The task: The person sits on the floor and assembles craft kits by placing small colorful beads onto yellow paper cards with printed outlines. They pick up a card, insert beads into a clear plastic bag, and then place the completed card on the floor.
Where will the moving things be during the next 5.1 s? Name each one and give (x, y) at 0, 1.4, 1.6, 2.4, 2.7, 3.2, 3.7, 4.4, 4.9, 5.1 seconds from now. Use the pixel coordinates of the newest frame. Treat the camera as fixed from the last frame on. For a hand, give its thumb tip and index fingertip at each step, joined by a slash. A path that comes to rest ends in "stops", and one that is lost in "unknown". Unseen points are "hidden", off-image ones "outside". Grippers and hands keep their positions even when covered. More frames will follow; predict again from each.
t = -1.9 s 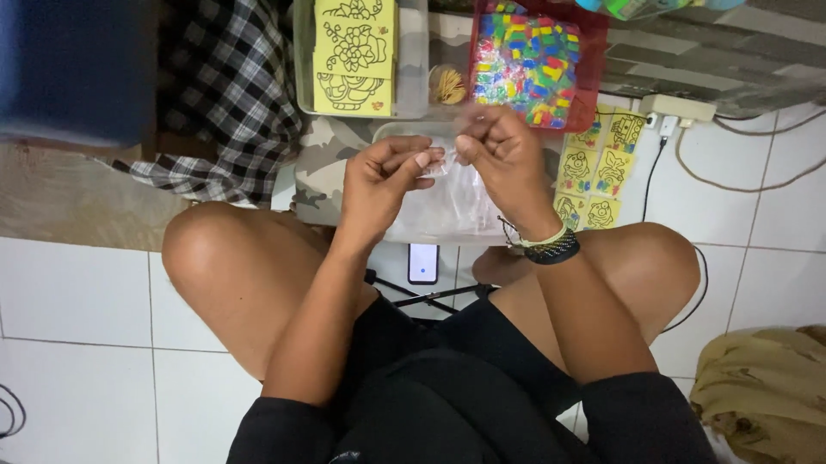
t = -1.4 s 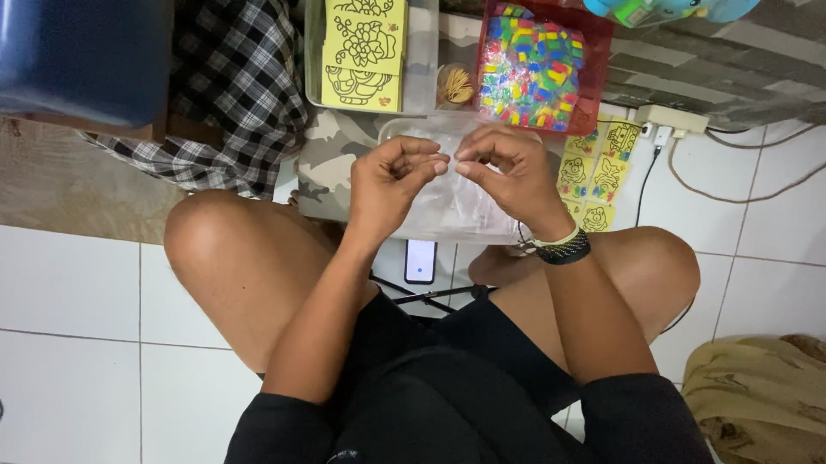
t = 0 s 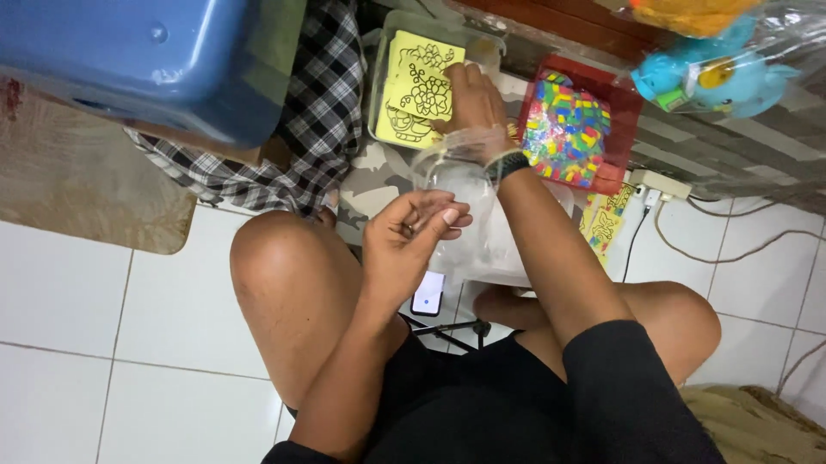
clear plastic bag: (458, 187) (571, 192) (570, 193) (556, 218) (553, 212) (573, 192) (582, 188) (559, 196) (575, 180) (572, 181)
yellow card with flower outline: (423, 79) (728, 145) (724, 142) (684, 168) (675, 182) (632, 198) (635, 200) (599, 223) (593, 207) (593, 206)
left hand: (450, 217)/(450, 201) (553, 200)/(555, 193) (551, 202)/(553, 193) (540, 206)/(548, 196) (542, 208)/(549, 199) (547, 204)/(548, 200) (549, 208)/(548, 205) (548, 198)/(560, 186) (542, 195)/(544, 193) (541, 196)/(545, 193)
right hand: (440, 126)/(448, 72) (693, 140)/(710, 137) (699, 138)/(718, 137) (657, 158)/(664, 141) (636, 166)/(643, 137) (602, 178)/(612, 164) (613, 169)/(616, 163) (585, 194)/(612, 154) (639, 164)/(663, 142) (605, 194)/(616, 167)

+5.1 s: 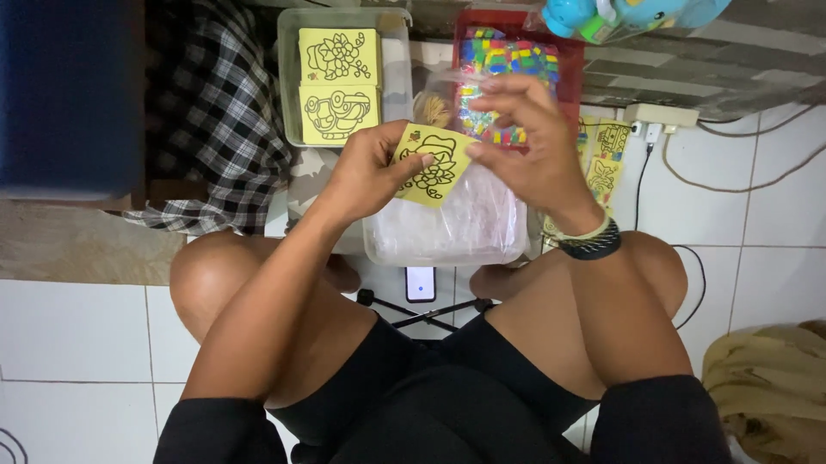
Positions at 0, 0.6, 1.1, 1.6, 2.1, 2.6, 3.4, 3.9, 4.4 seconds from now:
clear plastic bag: (443, 139) (387, 93) (372, 83) (367, 75) (434, 109) (449, 125) (444, 111) (440, 120) (442, 113)
yellow card with flower outline: (431, 165) (379, 115) (367, 118) (364, 114) (417, 128) (433, 144) (424, 133) (431, 136) (431, 134)
small multicolored bead packet: hidden hidden hidden (514, 90) (550, 73) (496, 108) (462, 122) (470, 129) (467, 128)
left hand: (424, 162)/(428, 158) (372, 111)/(372, 97) (359, 118)/(353, 101) (358, 110)/(352, 101) (402, 131)/(399, 116) (418, 148)/(417, 136) (422, 134)/(424, 126) (427, 145)/(434, 118) (420, 142)/(424, 139)
right hand: (474, 147)/(472, 115) (534, 73)/(534, 65) (501, 110)/(495, 89) (514, 104)/(510, 96) (522, 83)/(539, 64) (477, 115)/(477, 104) (500, 90)/(519, 29) (481, 96)/(473, 102) (479, 93)/(473, 107)

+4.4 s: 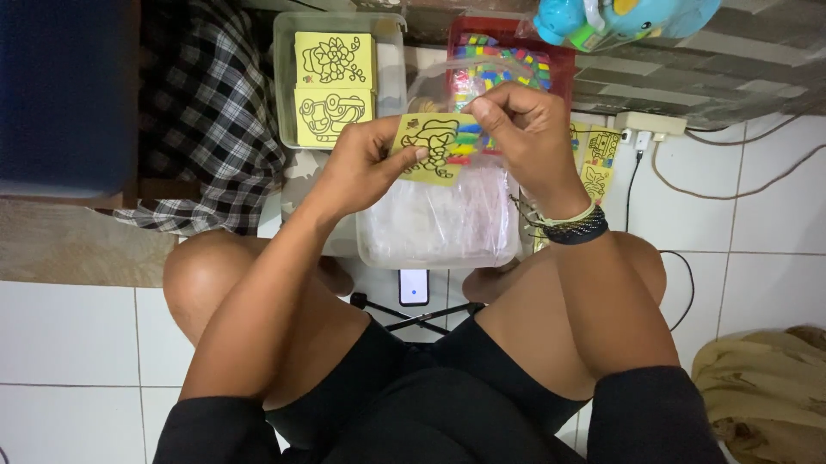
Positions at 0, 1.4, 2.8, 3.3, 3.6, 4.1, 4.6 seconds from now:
clear plastic bag: (441, 126) (436, 111) (354, 44) (371, 54) (409, 90) (437, 115) (434, 104)
yellow card with flower outline: (431, 147) (425, 135) (351, 57) (367, 75) (396, 108) (421, 135) (421, 126)
small multicolored bead packet: (466, 142) (455, 137) (381, 53) (395, 73) (415, 112) (437, 142) (450, 131)
thin wooden stick: hidden hidden (434, 101) (465, 83) (497, 64) (477, 66) (440, 114)
left hand: (420, 154)/(424, 151) (411, 146)/(415, 137) (338, 78)/(333, 59) (351, 93)/(346, 82) (372, 120)/(365, 116) (400, 143)/(393, 137) (404, 142)/(405, 132)
right hand: (478, 108)/(472, 121) (471, 110)/(463, 110) (441, 121)/(437, 119) (444, 87)/(449, 90) (529, 54)/(527, 51) (492, 76)/(491, 78) (457, 94)/(453, 73)

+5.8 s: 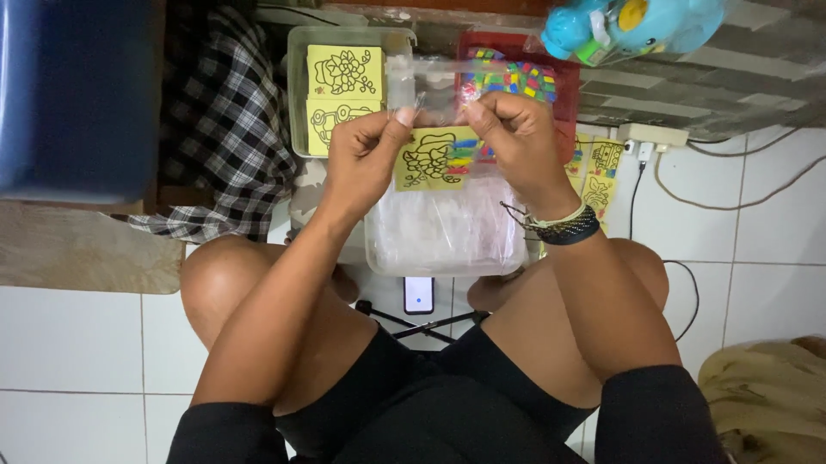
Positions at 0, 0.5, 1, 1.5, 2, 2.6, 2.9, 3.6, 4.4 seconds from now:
clear plastic bag: (436, 131) (439, 123) (427, 146) (428, 153) (430, 130) (722, 203) (702, 301) (579, 271) (589, 282)
yellow card with flower outline: (434, 157) (429, 148) (422, 148) (426, 153) (428, 130) (721, 202) (700, 299) (578, 271) (588, 281)
small multicolored bead packet: (463, 156) (456, 147) (453, 147) (455, 150) (459, 122) (651, 268) (708, 312) (584, 273) (591, 283)
left hand: (409, 118)/(411, 131) (413, 134)/(416, 94) (409, 131)/(407, 125) (402, 129)/(393, 138) (399, 123)/(395, 113) (398, 184)/(398, 167) (410, 232)/(427, 199) (432, 229)/(439, 199) (414, 218)/(428, 195)
right hand: (468, 103)/(467, 131) (471, 118)/(496, 60) (460, 131)/(457, 118) (462, 124)/(468, 123) (465, 125)/(469, 122) (756, 213)/(760, 222) (708, 312)/(713, 310) (583, 277)/(587, 275) (552, 271)/(581, 271)

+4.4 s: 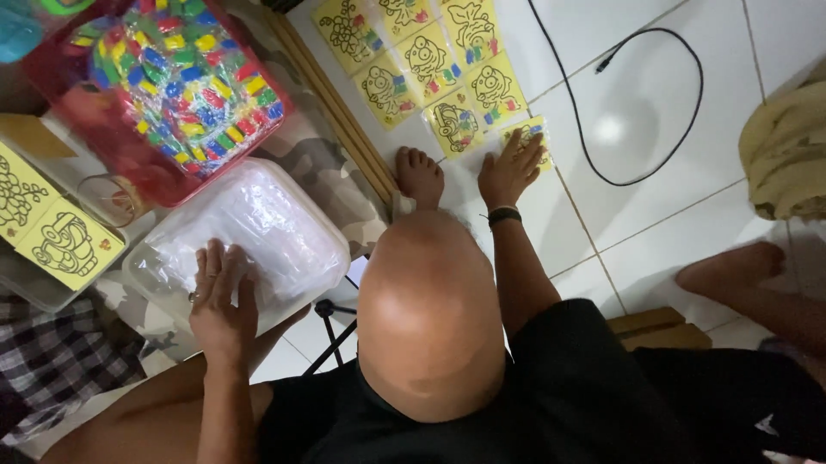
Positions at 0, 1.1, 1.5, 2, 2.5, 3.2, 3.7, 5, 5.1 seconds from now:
clear plastic bag: hidden (239, 240) (186, 266) outside (33, 286) (58, 292) (64, 295) (77, 280) (78, 281)
left hand: (249, 275)/(236, 247) (232, 259)/(232, 258) (153, 305)/(139, 308) outside (4, 319)/outside (33, 314)/(31, 290) (57, 308)/(48, 286) (76, 313)/(59, 284) (67, 315)/(54, 286)
right hand: (489, 155)/(518, 131) (472, 106)/(488, 74) (395, 33)/(367, 18) (10, 306)/outside (49, 287)/(11, 242) (22, 291)/outside (12, 295)/outside (60, 299)/(25, 270) (50, 290)/(36, 270)

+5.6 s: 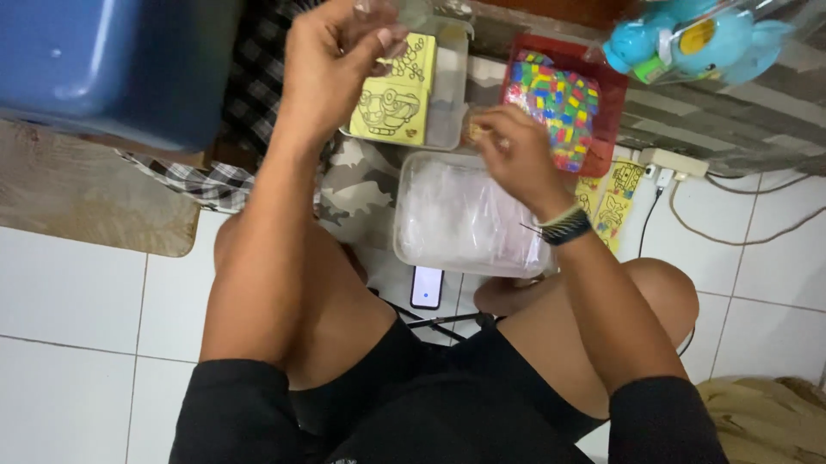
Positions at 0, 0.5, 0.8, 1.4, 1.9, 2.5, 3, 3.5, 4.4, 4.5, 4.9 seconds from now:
clear plastic bag: (400, 18) (381, 6) outside (441, 38) (486, 170) (467, 193) (479, 185) (476, 178) (497, 143) (505, 140) (459, 108)
yellow card with car outline: (388, 112) (388, 112) (385, 114) (572, 83) (623, 95) (581, 122) (582, 127) (542, 139) (499, 167) (505, 164) (466, 137)
left hand: (388, 34)/(392, 18) (368, 39)/(373, 19) (368, 28)/(374, 8) (426, 77)/(434, 59) (478, 164)/(488, 155) (478, 166)/(492, 153) (479, 164)/(491, 155) (481, 164)/(486, 162) (491, 160)/(497, 139) (485, 174)/(493, 154) (451, 133)/(453, 125)
right hand: (480, 136)/(474, 119) (402, 142)/(405, 94) (419, 114)/(410, 101) (585, 108)/(618, 83) (617, 103)/(638, 90) (596, 111)/(603, 79) (598, 110)/(599, 68) (558, 119)/(564, 86) (514, 142)/(516, 131) (522, 134)/(521, 126) (559, 126)/(556, 107)

